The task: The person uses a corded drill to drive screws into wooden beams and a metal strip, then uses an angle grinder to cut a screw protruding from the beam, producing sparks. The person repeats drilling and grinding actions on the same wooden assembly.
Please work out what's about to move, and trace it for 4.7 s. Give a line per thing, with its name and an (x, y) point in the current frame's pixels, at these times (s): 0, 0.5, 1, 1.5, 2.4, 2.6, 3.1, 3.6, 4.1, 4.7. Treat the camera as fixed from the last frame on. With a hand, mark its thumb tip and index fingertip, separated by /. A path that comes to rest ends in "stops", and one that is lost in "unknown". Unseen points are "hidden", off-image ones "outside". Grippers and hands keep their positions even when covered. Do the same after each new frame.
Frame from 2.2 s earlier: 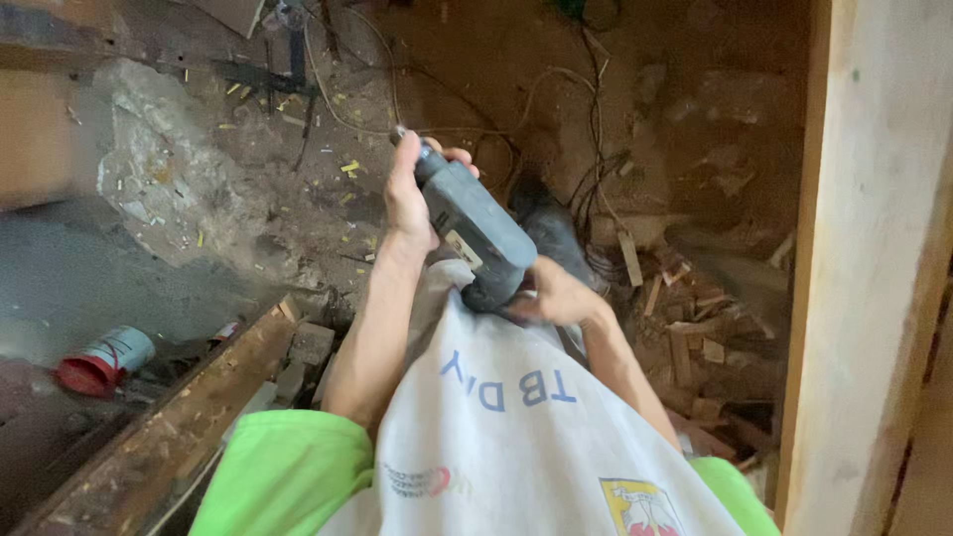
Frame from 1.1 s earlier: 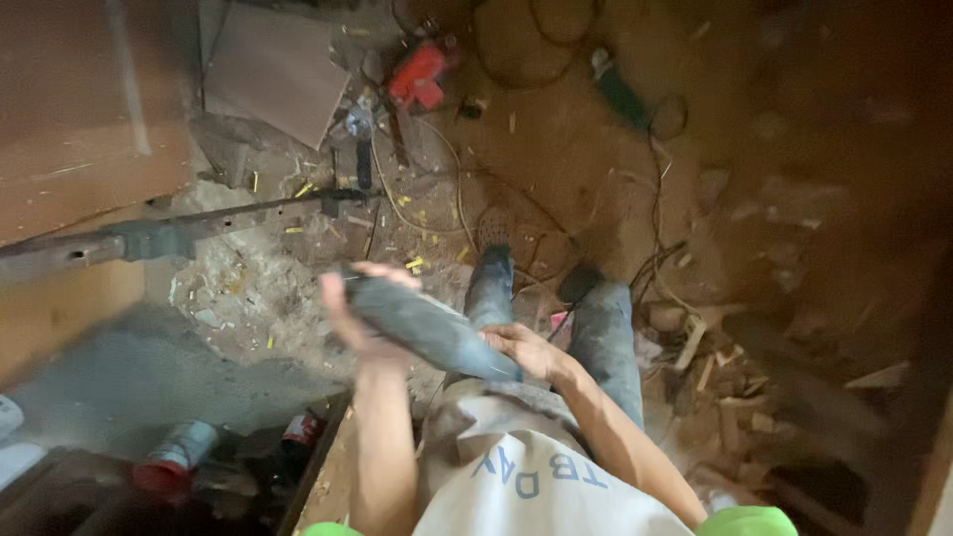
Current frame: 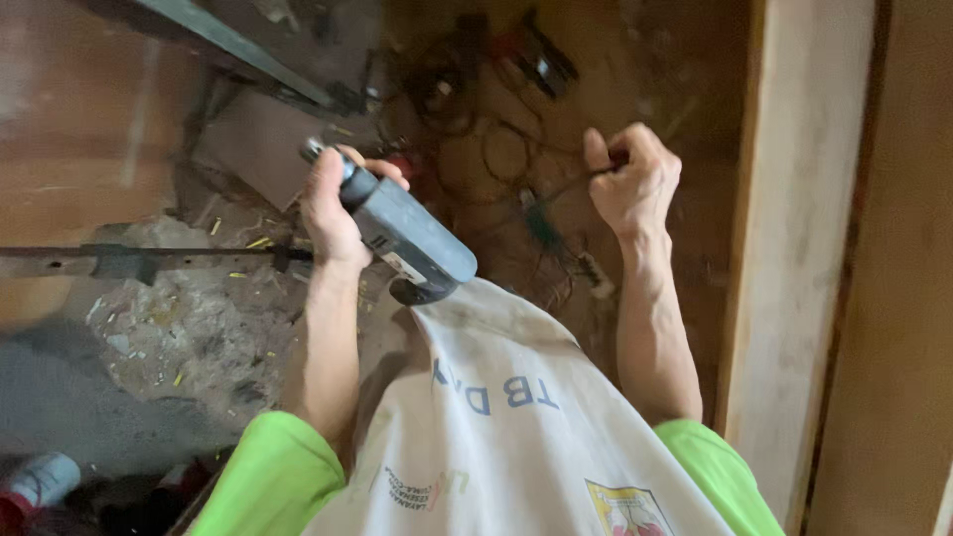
dark grey corded drill: (405, 238) (365, 164) (377, 110) (380, 119) (404, 124) (439, 147) (606, 391) (681, 465) (676, 440) (713, 452)
thin metal nail: hidden hidden hidden hidden hidden (523, 68) (714, 323) (775, 463) (777, 444) (836, 401)
left hand: (322, 158)/(351, 166) (320, 93)/(356, 122) (351, 61)/(361, 87) (366, 94)/(371, 108) (420, 72)/(415, 87) (486, 101)/(474, 104) (670, 353)/(667, 338) (741, 475)/(740, 453) (742, 453)/(745, 432) (833, 401)/(807, 420)
right hand: (587, 136)/(612, 158) (500, 165)/(478, 150) (380, 69)/(386, 67) (320, 33)/(324, 31) (462, 45)/(458, 46) (535, 58)/(527, 60) (714, 330)/(719, 319) (794, 467)/(798, 463) (792, 442)/(804, 441) (782, 450)/(780, 415)

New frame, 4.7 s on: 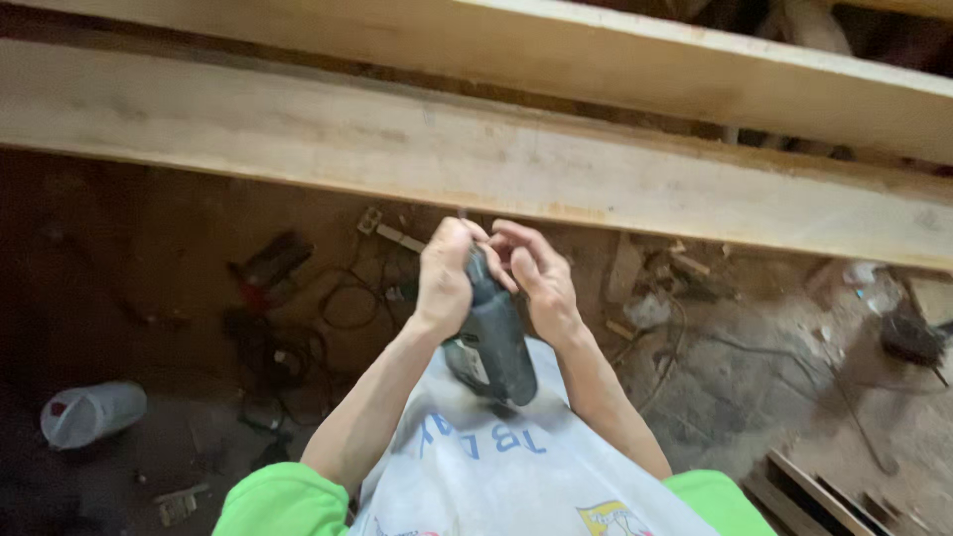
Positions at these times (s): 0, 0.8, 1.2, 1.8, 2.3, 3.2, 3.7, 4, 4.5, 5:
dark grey corded drill: (496, 339) (485, 302) (489, 325) (490, 341) (490, 337) (490, 332) (490, 321) (489, 314) (485, 312) (478, 311)
thin metal nail: (463, 214) (379, 170) (401, 182) (433, 185) (438, 181) (442, 176) (438, 175) (437, 173) (426, 176) (420, 181)
left hand: (458, 222)/(485, 236) (383, 179)/(404, 184) (404, 199)/(428, 202) (434, 203)/(461, 218) (437, 197)/(460, 215) (443, 190)/(463, 211) (455, 197)/(487, 196) (491, 218)/(493, 247) (477, 213)/(485, 250) (467, 211)/(479, 249)
right hand: (518, 256)/(498, 237) (469, 370)/(472, 337) (469, 368)/(472, 346) (464, 367)/(471, 358) (464, 367)/(473, 361) (466, 361)/(474, 351) (466, 355)/(474, 341) (468, 348)/(479, 332) stops

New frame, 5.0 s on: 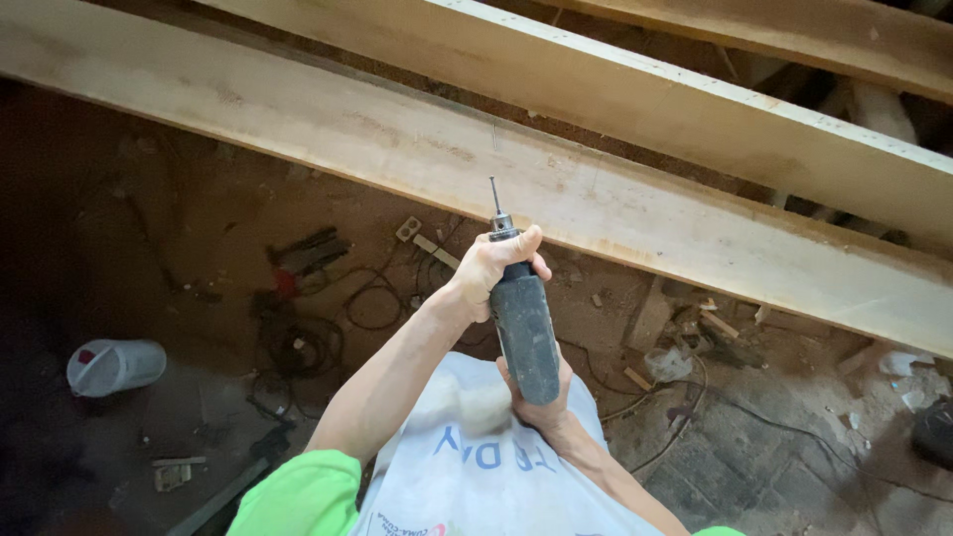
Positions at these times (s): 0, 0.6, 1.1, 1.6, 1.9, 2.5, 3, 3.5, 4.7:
dark grey corded drill: (524, 328) (509, 318) (440, 380) (353, 404) (352, 389) (389, 360) (388, 355) (400, 367) (363, 325)
teal angle grinder: hidden hidden (439, 297) (439, 297) (439, 297) (439, 297) (444, 293) (429, 310) (449, 319)
thin metal nail: (494, 195) (479, 191) (382, 288) (254, 346) (275, 381) (357, 368) (352, 360) (363, 342) (364, 221)
left hand: (534, 230)/(536, 268) (501, 217)/(513, 261) (360, 330)/(406, 322) (295, 377)/(325, 365) (326, 380)/(329, 378) (398, 355)/(392, 359) (395, 352)/(389, 357) (402, 360)/(398, 345) (382, 302)/(375, 277)
right hand: (501, 363)/(514, 346) (499, 362)/(516, 337) (489, 428)/(477, 390) (399, 435)/(378, 401) (396, 379)/(386, 360) (405, 312)/(410, 293) (438, 310)/(442, 286) (427, 311)/(434, 295) (433, 325)/(456, 302)

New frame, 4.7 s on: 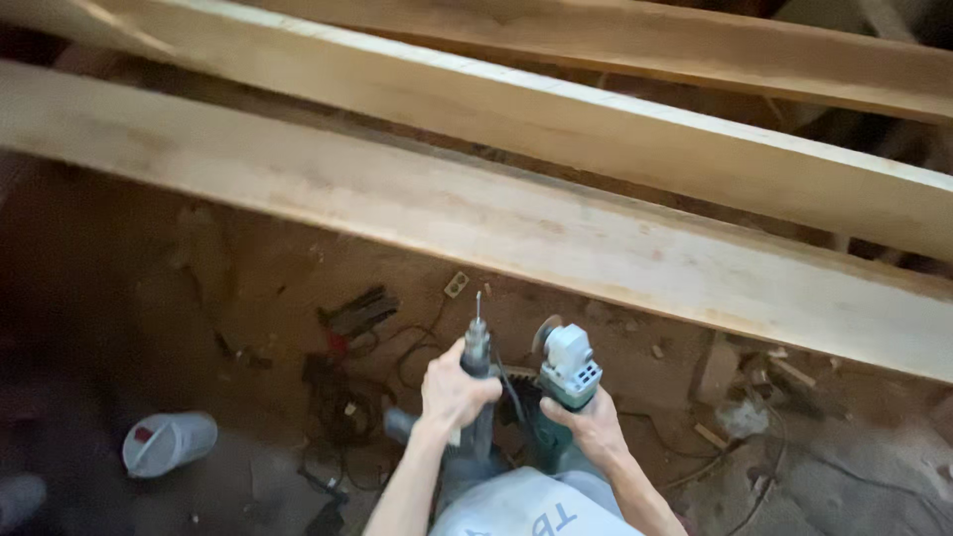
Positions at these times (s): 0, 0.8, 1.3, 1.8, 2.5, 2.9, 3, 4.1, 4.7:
dark grey corded drill: (474, 409) (519, 250) (516, 233) (516, 233) (562, 271) (556, 267) (541, 270) (517, 251) (516, 249)
teal angle grinder: (560, 399) (666, 293) (695, 267) (714, 303) (763, 340) (697, 331) (688, 321) (609, 243) (608, 242)
thin metal nail: (478, 305) (558, 163) (566, 161) (566, 161) (584, 180) (592, 187) (588, 185) (558, 167) (559, 165)
left hand: (493, 384)/(479, 356) (551, 233)/(525, 188) (585, 289)/(610, 276) (602, 311)/(623, 294) (621, 229)/(594, 197) (606, 223)/(596, 217) (597, 218)/(587, 219) (554, 225)/(549, 201) (554, 225)/(551, 200)
right hand: (542, 405)/(556, 376) (668, 303)/(653, 272) (711, 269)/(711, 250) (745, 299)/(738, 286) (798, 310)/(785, 303) (710, 221)/(718, 219) unknown

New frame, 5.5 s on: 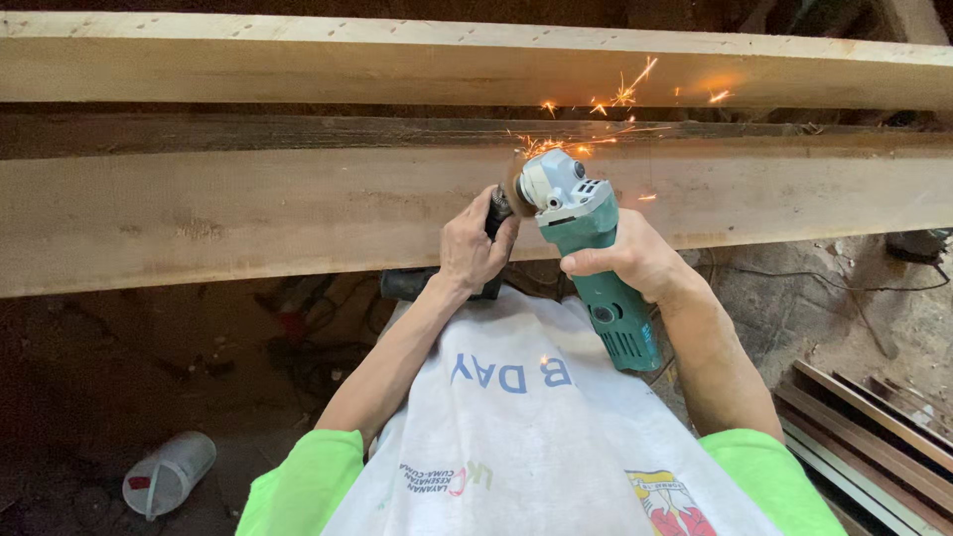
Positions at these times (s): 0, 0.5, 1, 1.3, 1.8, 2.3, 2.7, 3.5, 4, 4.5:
thin metal nail: (514, 165) (526, 175) (529, 176) (527, 178) (529, 178) (529, 179) (531, 179) (532, 181) hidden hidden
left hand: (515, 219)/(500, 187) (522, 228)/(505, 195) (524, 229)/(508, 196) (523, 229)/(508, 197) (523, 231)/(509, 198) stops
right hand: (569, 268)/(556, 237) (586, 283)/(576, 249) (580, 279)/(576, 255) (579, 276)/(577, 254) (577, 278)/(573, 253) stops

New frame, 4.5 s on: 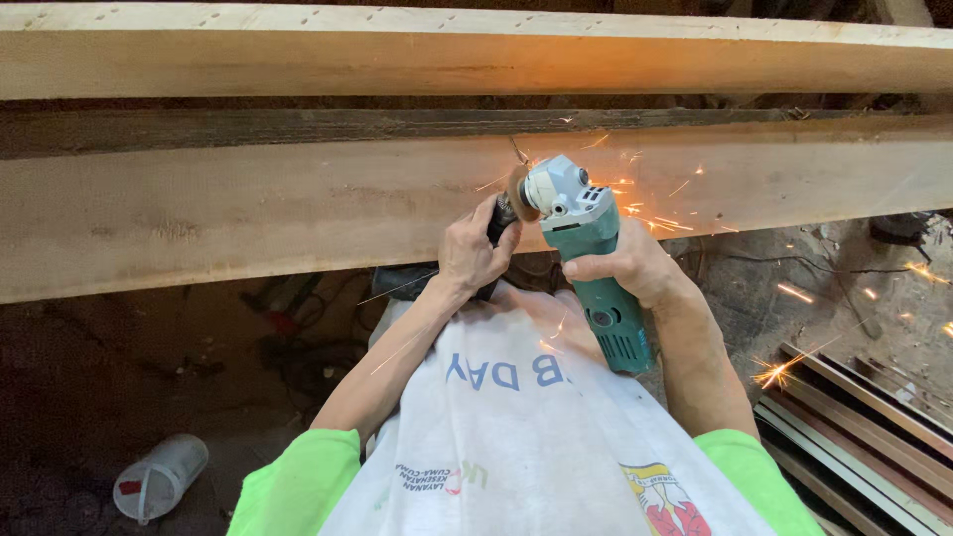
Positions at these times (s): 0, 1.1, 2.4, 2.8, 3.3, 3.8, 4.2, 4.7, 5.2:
left hand: (516, 226)/(502, 196) (516, 225)/(501, 193) (509, 212)/(509, 192) (504, 207)/(510, 197) (508, 214)/(508, 198) (514, 215)/(499, 197) (504, 214)/(507, 199) (505, 214)/(509, 198) (520, 218)/(506, 195)
right hand: (572, 273)/(562, 239) (561, 267)/(569, 239) (580, 261)/(583, 228) (562, 260)/(569, 230) (573, 256)/(583, 225) (576, 260)/(592, 223) (560, 258)/(579, 217) (558, 259)/(578, 213) (573, 257)/(598, 219)

